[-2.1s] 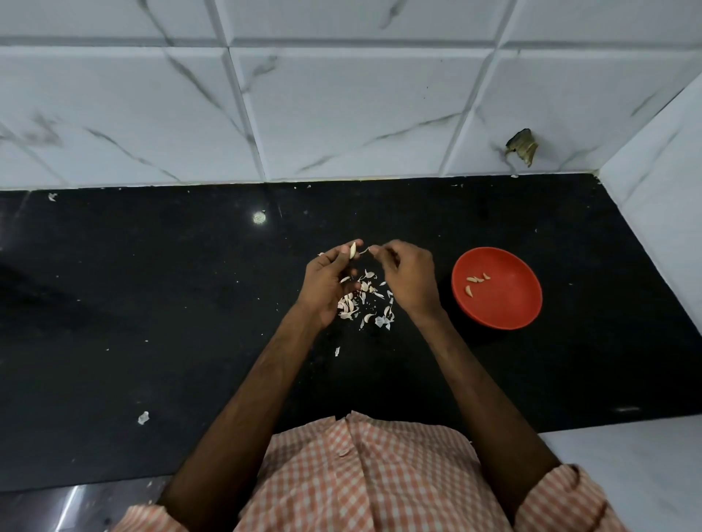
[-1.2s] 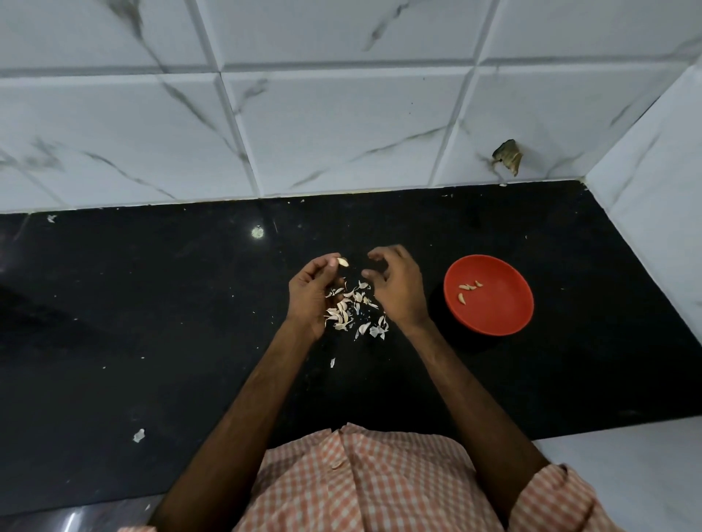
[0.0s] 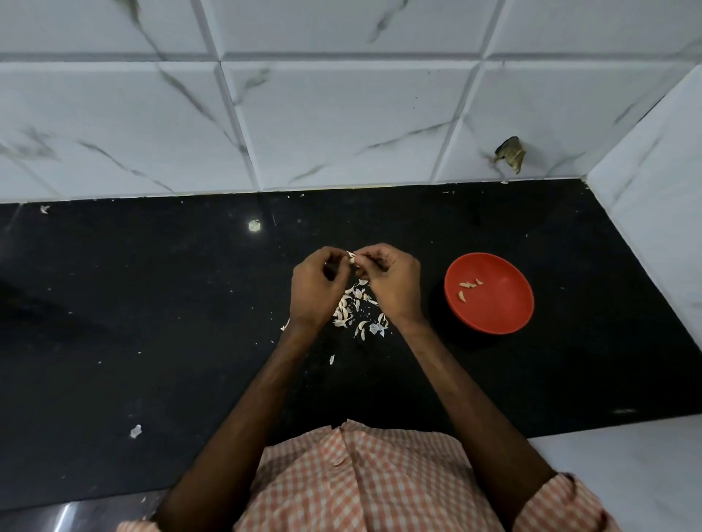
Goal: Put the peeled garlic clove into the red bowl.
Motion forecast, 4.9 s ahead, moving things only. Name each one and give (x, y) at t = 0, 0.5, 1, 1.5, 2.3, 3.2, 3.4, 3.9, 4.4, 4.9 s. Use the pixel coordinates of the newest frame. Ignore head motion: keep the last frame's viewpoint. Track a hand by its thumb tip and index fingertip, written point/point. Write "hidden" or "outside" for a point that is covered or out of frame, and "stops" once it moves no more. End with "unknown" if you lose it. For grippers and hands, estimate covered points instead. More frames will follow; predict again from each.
pale garlic clove: (351, 257) (352, 255) (349, 252) (346, 254) (372, 265) (468, 284) (460, 290) stops
left hand: (346, 258)/(347, 258) (351, 261)/(351, 256) (341, 258)/(347, 257) (337, 259)/(344, 262) (365, 270)/(368, 261) (424, 281)/(443, 278) (373, 277)/(375, 281) (330, 323)/(331, 316) (321, 310)/(324, 307) (330, 288)/(332, 295)
right hand: (360, 259)/(357, 256) (367, 259)/(365, 253) (350, 259)/(351, 252) (370, 262)/(354, 250) (406, 251)/(369, 249) (483, 270)/(479, 260) (415, 288)/(412, 276) (372, 321)/(356, 311) (353, 296)/(346, 286) (348, 291)/(342, 288)

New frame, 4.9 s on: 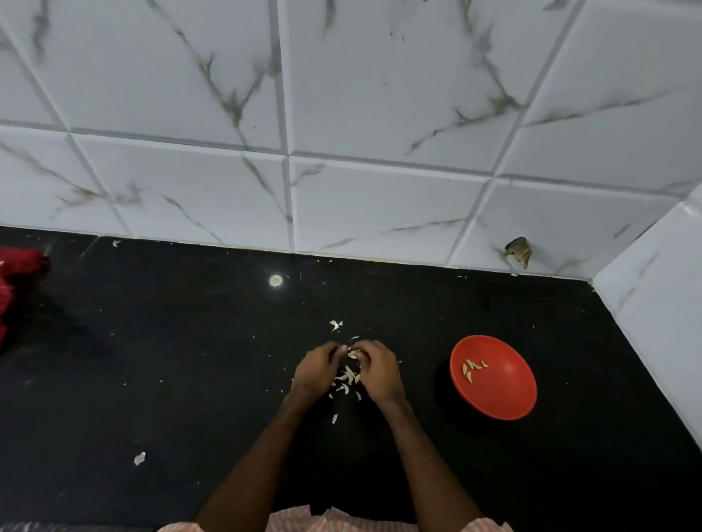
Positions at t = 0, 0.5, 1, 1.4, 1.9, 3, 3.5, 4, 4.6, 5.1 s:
pale garlic clove: (350, 350) (353, 344) (357, 337) (367, 341) (361, 340) (359, 334) (358, 333) (357, 324) (360, 318) (357, 317)
left hand: (344, 347)/(344, 354) (348, 340)/(351, 348) (352, 342)/(356, 347) (345, 343)/(348, 340) (358, 338)/(358, 356) (353, 335)/(359, 351) (350, 334)/(351, 351) (352, 322)/(354, 344) (357, 316)/(358, 331) (352, 313)/(356, 327)
right hand: (360, 353)/(354, 348) (354, 344)/(354, 340) (360, 338)/(353, 342) (371, 346)/(369, 339) (367, 346)/(361, 337) (356, 336)/(357, 341) (355, 335)/(354, 344) (362, 327)/(355, 329) (366, 319)/(361, 324) (361, 321)/(356, 325)

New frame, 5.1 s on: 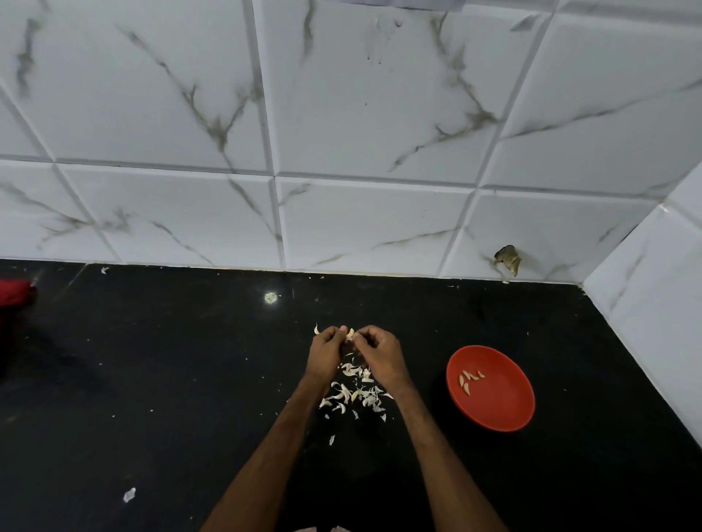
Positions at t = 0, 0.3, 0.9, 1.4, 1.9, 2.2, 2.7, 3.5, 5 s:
right hand: (354, 338)/(349, 342) (354, 351)/(352, 344) (356, 329)/(351, 326) (353, 326)/(347, 322) (348, 333)/(348, 327) (356, 335)/(353, 329) (345, 328)/(347, 325) (347, 328)/(345, 325) (358, 335)/(353, 335)

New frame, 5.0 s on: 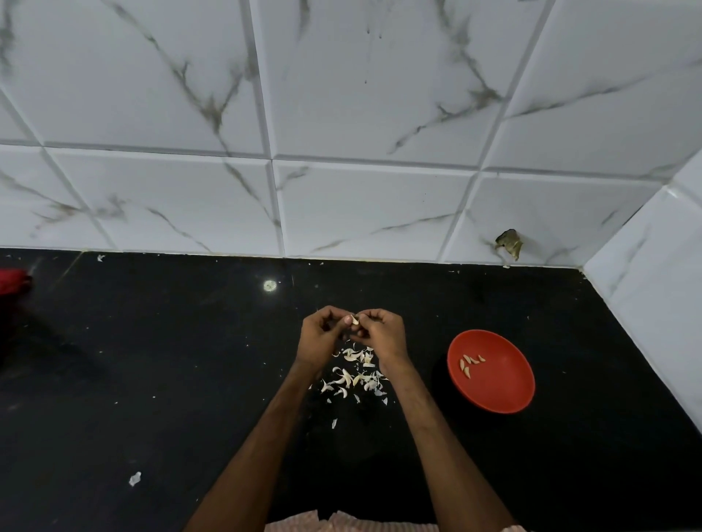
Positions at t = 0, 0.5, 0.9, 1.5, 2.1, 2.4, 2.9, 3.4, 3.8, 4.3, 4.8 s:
pale garlic clove: (354, 320) (348, 315) (352, 315) (349, 311) (357, 311) (353, 312) (356, 313) (353, 313) (370, 321) (443, 338) (470, 379)
left hand: (348, 321)/(351, 321) (343, 316)/(347, 316) (346, 316)/(350, 315) (342, 313)/(348, 313) (351, 313)/(353, 314) (347, 312)/(349, 315) (350, 314)/(353, 315) (348, 314)/(349, 316) (349, 324)/(350, 324) (400, 346)/(404, 342) (422, 356)/(420, 351)
right hand: (359, 320)/(355, 320) (352, 318)/(351, 319) (359, 317)/(356, 317) (355, 316)/(352, 312) (364, 314)/(361, 308) (354, 320)/(353, 313) (357, 320)/(358, 315) (357, 320)/(352, 310) (369, 327)/(371, 316) (446, 348)/(445, 333) (481, 357)/(479, 350)

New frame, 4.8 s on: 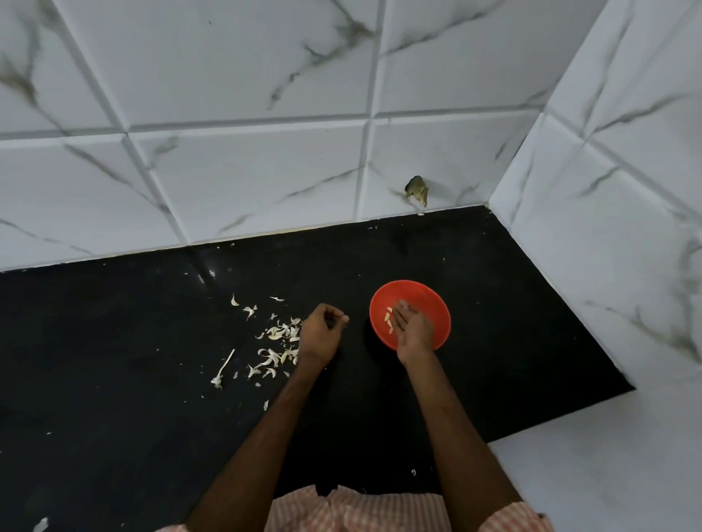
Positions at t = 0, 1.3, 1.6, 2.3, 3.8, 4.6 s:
pale garlic clove: hidden (268, 298) (267, 291) (265, 290) (250, 282) (256, 290)
left hand: (344, 319)/(341, 314) (269, 303)/(265, 299) (274, 294)/(267, 287) (266, 296)/(264, 291) (244, 280)/(248, 285) (252, 283)/(257, 295)
right hand: (399, 307)/(397, 301) (296, 302)/(287, 307) (273, 277)/(273, 288) (267, 293)/(269, 303) (258, 282)/(258, 290) (260, 296)/(259, 299)

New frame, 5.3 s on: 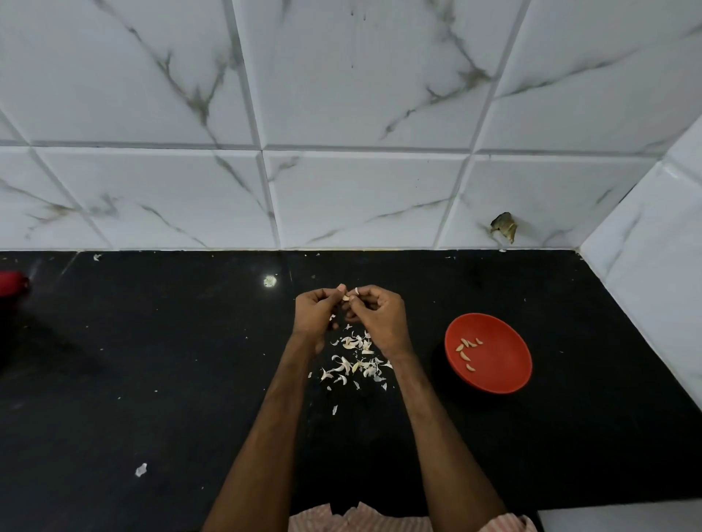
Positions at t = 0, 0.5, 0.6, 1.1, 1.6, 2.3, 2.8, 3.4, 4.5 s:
left hand: (345, 288)/(348, 299) (348, 292)/(351, 302) (347, 292)/(351, 302) (341, 288)/(347, 294) (342, 293)/(348, 296) (344, 287)/(345, 285) (351, 289)/(349, 290) (346, 289)/(344, 299) (344, 282)/(342, 293)

